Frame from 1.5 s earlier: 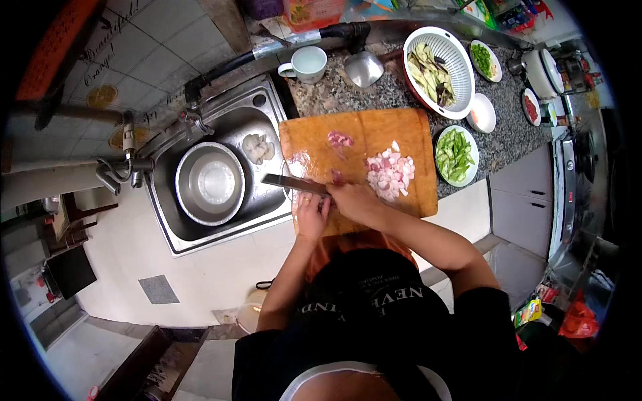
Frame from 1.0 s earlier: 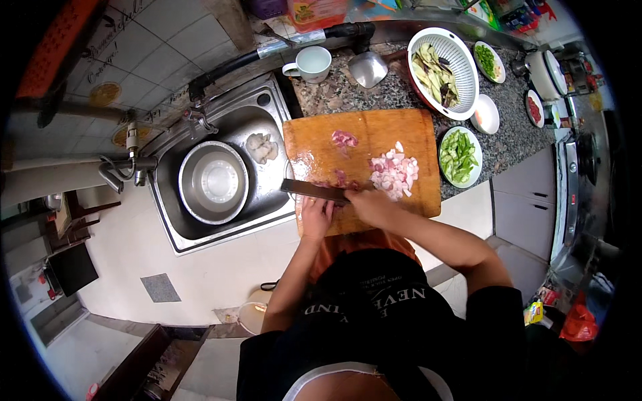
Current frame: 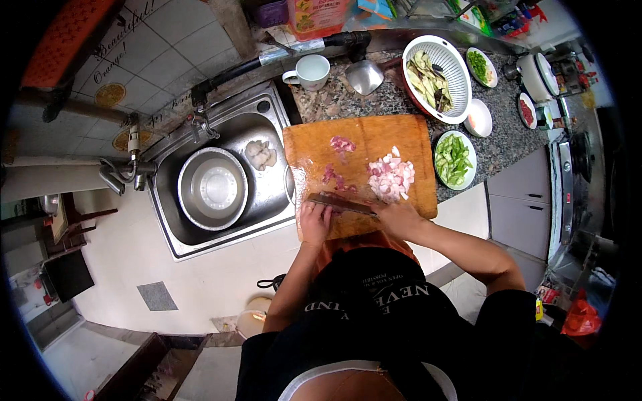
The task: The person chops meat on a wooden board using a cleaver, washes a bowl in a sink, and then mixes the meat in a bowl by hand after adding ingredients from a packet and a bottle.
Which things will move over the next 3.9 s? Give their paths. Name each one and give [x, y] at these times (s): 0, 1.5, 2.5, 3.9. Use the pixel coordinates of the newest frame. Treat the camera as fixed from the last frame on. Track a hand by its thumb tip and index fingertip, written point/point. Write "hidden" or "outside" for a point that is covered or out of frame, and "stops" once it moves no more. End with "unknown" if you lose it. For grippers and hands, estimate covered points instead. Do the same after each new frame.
steel cleaver: [344, 204] [346, 209] [307, 193] [346, 206]
right hand: [383, 217]/[379, 212] [385, 230]/[375, 213] [355, 209]/[341, 195] [391, 215]/[382, 205]

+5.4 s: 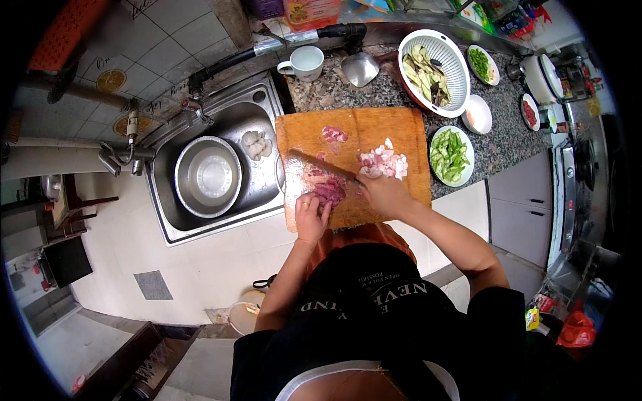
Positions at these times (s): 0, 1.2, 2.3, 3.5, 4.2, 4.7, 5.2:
steel cleaver: [327, 166] [333, 194] [295, 183] [315, 179] [330, 197] [317, 176] [295, 167]
right hand: [367, 190]/[363, 179] [375, 211]/[367, 199] [343, 197]/[338, 190] [356, 198]/[351, 189] [369, 210]/[364, 203] [359, 196]/[354, 189] [333, 188]/[329, 182]

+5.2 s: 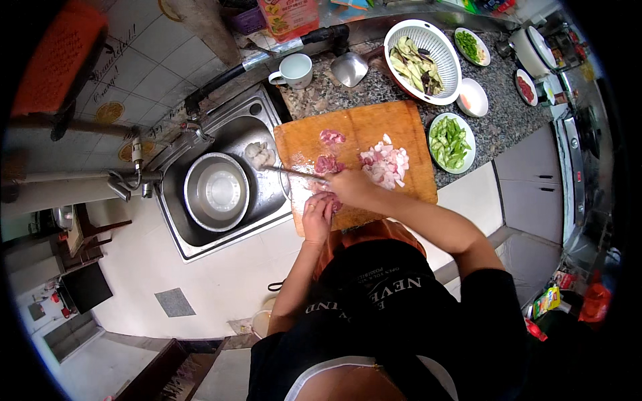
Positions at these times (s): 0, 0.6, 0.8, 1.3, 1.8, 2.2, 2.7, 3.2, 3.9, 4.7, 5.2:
steel cleaver: [298, 173] [344, 201] [302, 193] [300, 198] [320, 202] [326, 174] [319, 163] [335, 138] [354, 133] [385, 141] [375, 151]
pile of lean meat slices: [328, 160] [328, 160] [328, 160] [328, 160] [328, 160] [328, 160] [328, 160] [328, 160] [342, 171] [329, 147] [327, 145]
left hand: [330, 204]/[329, 199] [337, 209]/[335, 204] [337, 208]/[336, 204] [337, 209]/[336, 204] [337, 211]/[337, 205] [338, 211]/[334, 202] [333, 195]/[323, 183] [319, 171]/[318, 169] [307, 158]/[326, 153] [328, 160]/[322, 142] [319, 155]/[309, 137]
right hand: [337, 189]/[333, 184] [383, 213]/[380, 205] [348, 201]/[346, 196] [344, 203]/[344, 200] [360, 210]/[357, 205] [355, 188]/[358, 180] [358, 183]/[357, 172] [373, 170]/[375, 165] [381, 167]/[379, 170] [403, 178]/[399, 180] [394, 186]/[390, 183]

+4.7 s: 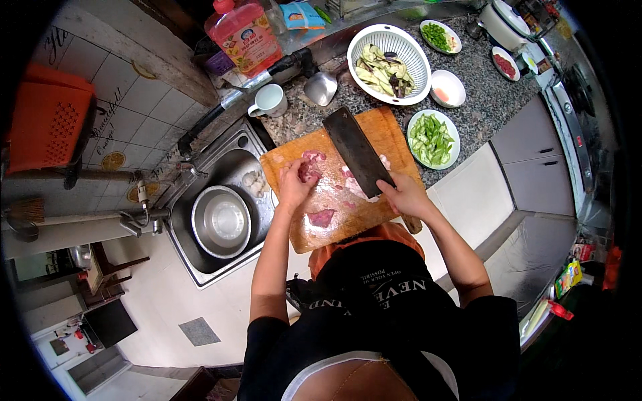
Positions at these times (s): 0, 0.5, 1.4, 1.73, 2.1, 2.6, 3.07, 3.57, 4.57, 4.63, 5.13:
steel cleaver: [358, 152] [351, 163] [337, 182] [334, 187] [323, 204] [309, 204] [309, 207] [301, 205] [294, 204] [288, 203] [332, 210]
chunk of raw lean meat: [321, 218] [321, 218] [312, 207] [313, 207] [315, 212] [313, 214] [314, 216] [315, 215] [315, 212] [314, 212] hidden
left hand: [314, 179]/[306, 163] [304, 175]/[292, 160] [310, 209]/[312, 206] [314, 215]/[311, 209] [319, 214]/[315, 209] [317, 212]/[313, 206] [318, 213]/[312, 205] [317, 213]/[315, 206] [318, 212]/[316, 211] stops
right hand: [380, 185]/[379, 187] [374, 194]/[371, 191] [364, 205]/[365, 203] [362, 207]/[364, 201] [360, 215]/[359, 209] [346, 211]/[343, 207] [346, 212]/[344, 208] [338, 211]/[334, 208] [338, 210]/[331, 203] [324, 207]/[318, 201] [373, 215]/[367, 207]

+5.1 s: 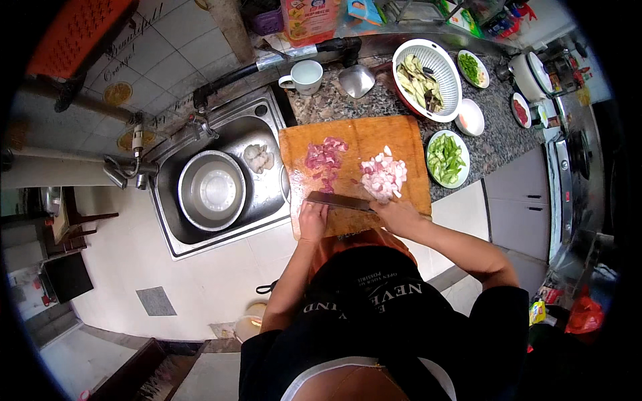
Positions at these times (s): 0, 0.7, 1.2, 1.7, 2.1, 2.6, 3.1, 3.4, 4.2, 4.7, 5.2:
steel cleaver: [341, 202] [328, 197] [337, 201] [335, 203] [306, 191] [314, 186] [296, 193] [338, 204] [298, 195] [311, 200] [330, 204]
right hand: [382, 216]/[377, 207] [366, 212]/[357, 200] [375, 216]/[367, 206] [373, 215]/[363, 206] [342, 203]/[337, 194] [359, 202]/[353, 197] [339, 205]/[333, 199] [380, 213]/[370, 202] [339, 205]/[331, 200] [351, 210]/[345, 205] [367, 217]/[362, 212]

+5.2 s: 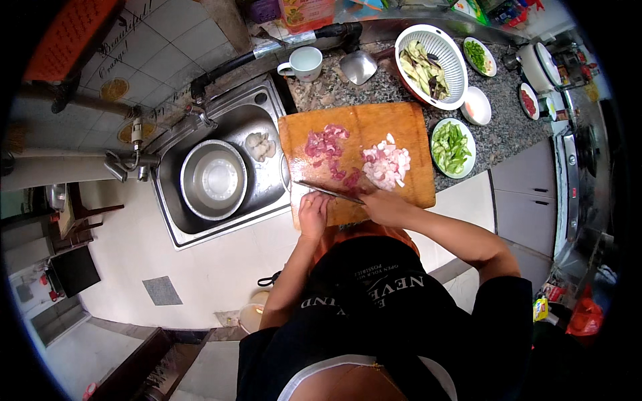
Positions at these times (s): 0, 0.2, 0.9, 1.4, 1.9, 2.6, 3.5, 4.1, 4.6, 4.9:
steel cleaver: [330, 192] [292, 180] [319, 187] [351, 152] [421, 155] [416, 158] [408, 160] [399, 162] [369, 161] [350, 159]
left hand: [327, 199]/[327, 198] [325, 200]/[326, 197] [323, 186]/[322, 179] [308, 159]/[325, 157] [354, 186]/[352, 178] [332, 191]/[330, 188] [350, 181]/[355, 171] [326, 195]/[328, 185] [316, 142]/[318, 127] [311, 150]/[320, 130]
right hand: [368, 206]/[363, 201] [328, 193]/[326, 188] [370, 208]/[365, 200] [366, 191]/[363, 192] [414, 192]/[412, 198] [412, 196]/[410, 198] [405, 200]/[402, 197] [399, 203]/[397, 200] [375, 196]/[373, 189] [357, 191]/[358, 182]

